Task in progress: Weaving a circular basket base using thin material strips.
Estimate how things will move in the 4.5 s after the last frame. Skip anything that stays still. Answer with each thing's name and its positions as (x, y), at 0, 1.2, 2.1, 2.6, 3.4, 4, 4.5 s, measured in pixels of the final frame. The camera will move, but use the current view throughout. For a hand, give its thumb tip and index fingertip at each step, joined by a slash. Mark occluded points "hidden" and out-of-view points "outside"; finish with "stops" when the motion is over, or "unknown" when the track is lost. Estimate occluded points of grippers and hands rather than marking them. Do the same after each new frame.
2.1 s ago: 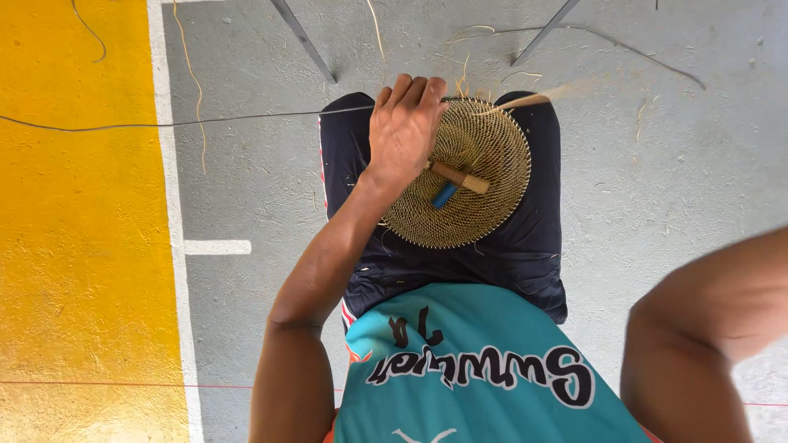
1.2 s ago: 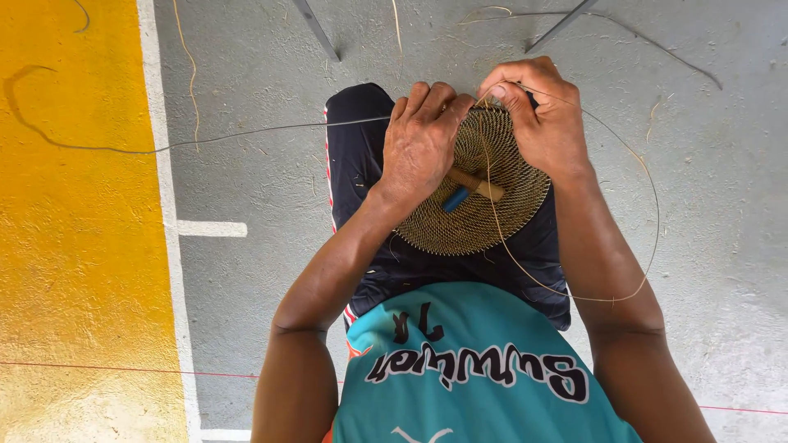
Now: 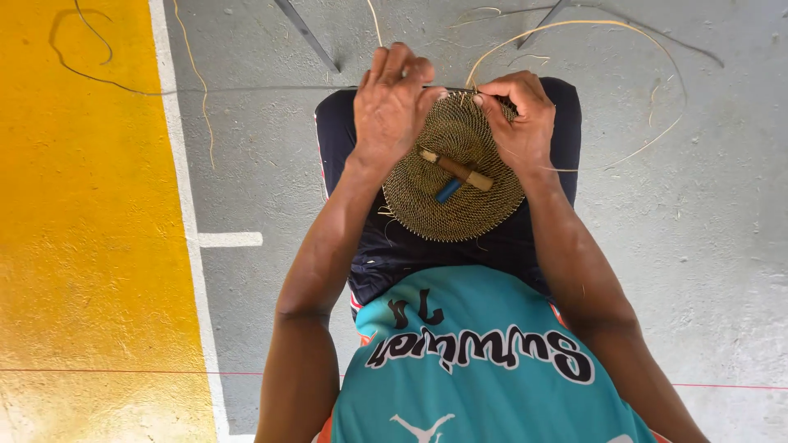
thin pale weaving strip: (675, 68) (494, 39) (443, 70) (468, 102) (492, 107) (499, 100) (489, 92)
long dark core strip: (179, 91) (174, 145) (185, 172) (162, 200) (175, 192) (190, 177) (173, 190)
left hand: (446, 97)/(431, 80) (444, 107)/(447, 94) (442, 105)/(458, 88) (438, 108)/(458, 85) (446, 105)/(441, 90) stops
right hand: (475, 97)/(483, 90) (474, 89)/(477, 85) (468, 191)/(457, 198) (451, 60)/(446, 54) (455, 91)/(458, 92) stops

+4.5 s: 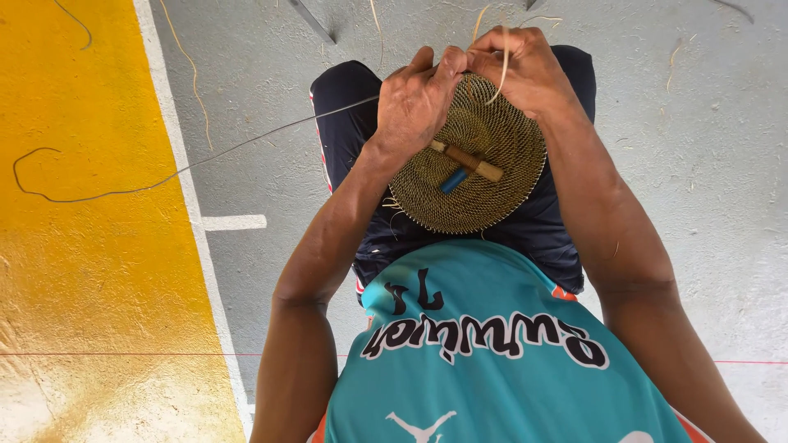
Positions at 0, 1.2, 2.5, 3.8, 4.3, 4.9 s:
thin pale weaving strip: (506, 55) (512, 53) (515, 115) (503, 14) (447, 179) (531, 95)
long dark core strip: (172, 175) (214, 162) (183, 82) (180, 129) (196, 171) (170, 155)
left hand: (461, 72)/(454, 62) (457, 73)/(454, 64) (470, 80)/(459, 74) (458, 72)/(474, 54) (455, 71)/(470, 59) (457, 77)/(461, 55)
right hand: (465, 60)/(467, 62) (466, 122)/(465, 118) (499, 88)/(508, 79) (475, 118)/(481, 114) (401, 289)/(393, 286) (472, 40)/(473, 36)

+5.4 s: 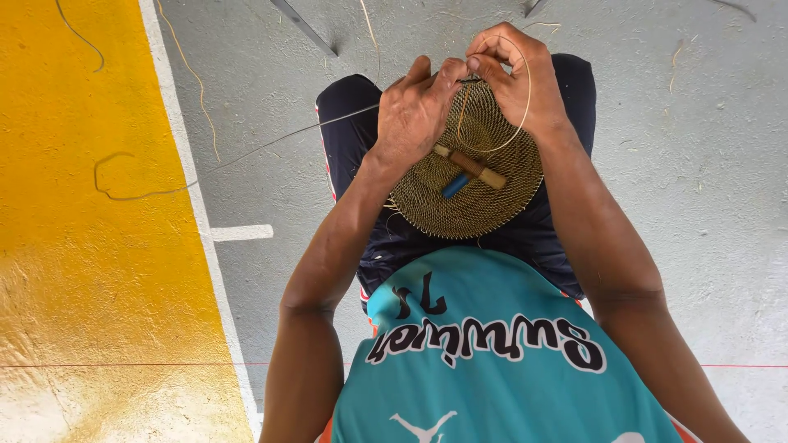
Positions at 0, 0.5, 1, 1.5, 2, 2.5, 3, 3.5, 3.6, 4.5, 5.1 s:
thin pale weaving strip: (526, 111) (502, 104) (511, 103) (456, 91) (440, 110) (525, 61) (536, 183) (510, 148) (554, 183) (531, 112) (505, 15)
long dark core strip: (215, 171) (191, 159) (211, 168) (205, 169) (243, 166) (186, 138) (189, 97) (222, 209) (196, 204) (216, 255) (219, 153)
left hand: (459, 83)/(459, 65) (460, 84)/(459, 71) (457, 85)/(453, 75) (454, 78)/(448, 74) (455, 79)/(444, 81) (458, 73)/(449, 71) (459, 104)/(427, 87) (472, 91)/(434, 84) (471, 90)/(437, 76) (455, 82)/(454, 76) (451, 84)/(471, 70)
right hand: (468, 60)/(473, 52) (462, 72)/(472, 55) (466, 71)/(473, 41) (457, 150)/(454, 146) (444, 173)/(435, 170) (501, 92)/(507, 73) (493, 90)/(507, 88) (489, 95)/(501, 90) (489, 92)/(501, 87) (488, 91)/(501, 77) (486, 52)/(491, 51)

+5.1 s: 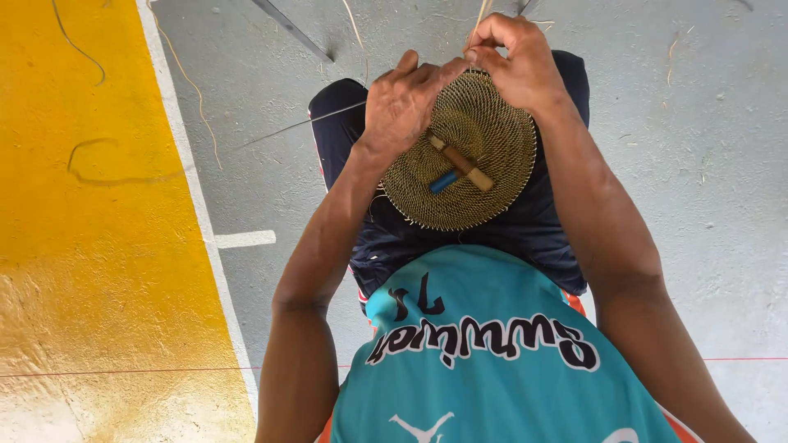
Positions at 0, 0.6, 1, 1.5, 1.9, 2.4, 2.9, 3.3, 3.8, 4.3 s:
thin pale weaving strip: (484, 12) (480, 19) (477, 32) (435, 136) (439, 114) (500, 102) (506, 101) (503, 82) (493, 79) (473, 75)
long dark core strip: (209, 158) (202, 191) (201, 180) (203, 205) (205, 184) (201, 200) (212, 179) (194, 196) (208, 180) (200, 195)
left hand: (435, 82)/(453, 67) (434, 74)/(442, 58) (441, 69)/(431, 69) (443, 74)/(433, 75) (442, 82)/(433, 75) (447, 83)/(434, 78) (448, 84)/(435, 80) (448, 84)/(435, 81) (448, 84)/(435, 82) (445, 82)/(438, 71)
right hand: (468, 49)/(472, 48) (462, 76)/(465, 72) (455, 117)/(457, 122) (412, 225)/(411, 223) (450, 43)/(445, 33) (464, 53)/(468, 51) (464, 54)/(466, 52) (459, 67)/(462, 71) (457, 71)/(460, 73) (466, 69)/(470, 57)

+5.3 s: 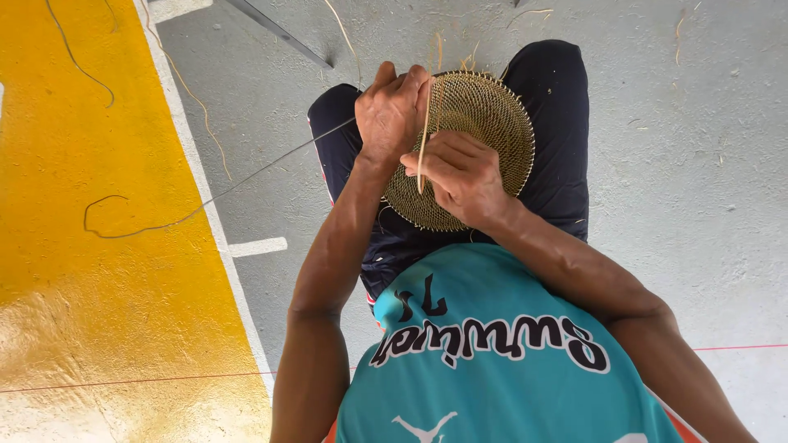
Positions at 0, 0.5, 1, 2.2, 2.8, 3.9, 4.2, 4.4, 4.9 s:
thin pale weaving strip: (425, 129) (496, 76) (444, 19) (438, 24) (430, 83) (483, 144) (490, 140) (484, 132) (479, 122)
long dark core strip: (215, 197) (234, 211) (204, 210) (212, 210) (234, 235) (218, 234) (228, 222) (233, 224) (223, 227)
left hand: (433, 80)/(420, 83) (425, 78)/(423, 74) (423, 78)/(438, 55) (423, 80)/(434, 50) (421, 92)/(424, 64) (422, 91)/(417, 83) stops
right hand: (423, 159)/(412, 155) (441, 93)/(448, 84) (456, 74)/(459, 68) (444, 79)/(437, 76) (385, 181)/(387, 181) (433, 66)/(436, 57) (432, 72)/(433, 57) (431, 74)/(430, 55) (430, 74)/(424, 41)

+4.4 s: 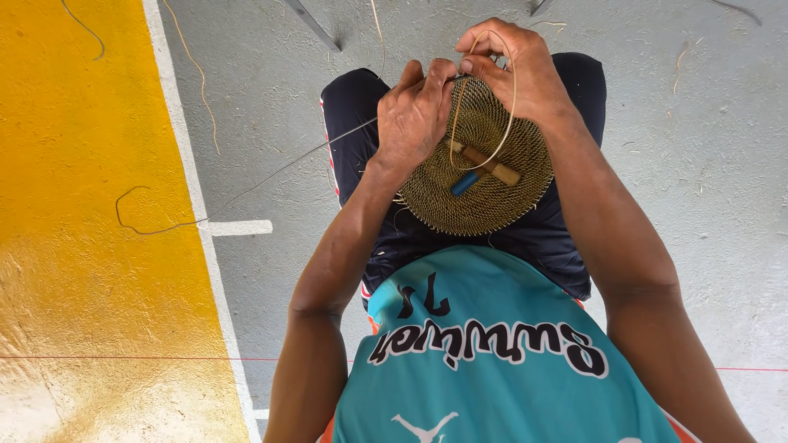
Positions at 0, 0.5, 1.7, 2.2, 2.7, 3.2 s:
thin pale weaving strip: (506, 133) (503, 122) (441, 128) (526, 124) (538, 135) (546, 140)
long dark core strip: (234, 199) (222, 202) (241, 202) (217, 148) (193, 138) (238, 215)
left hand: (450, 82)/(447, 71) (451, 83)/(449, 70) (452, 80)/(444, 82) (466, 69)/(457, 64) (463, 99)/(434, 95) (460, 80)/(461, 73)
right hand: (460, 66)/(462, 46) (460, 66)/(459, 30) (451, 165)/(441, 157) (509, 76)/(517, 61) (502, 83)/(512, 82) (500, 88)/(508, 82)

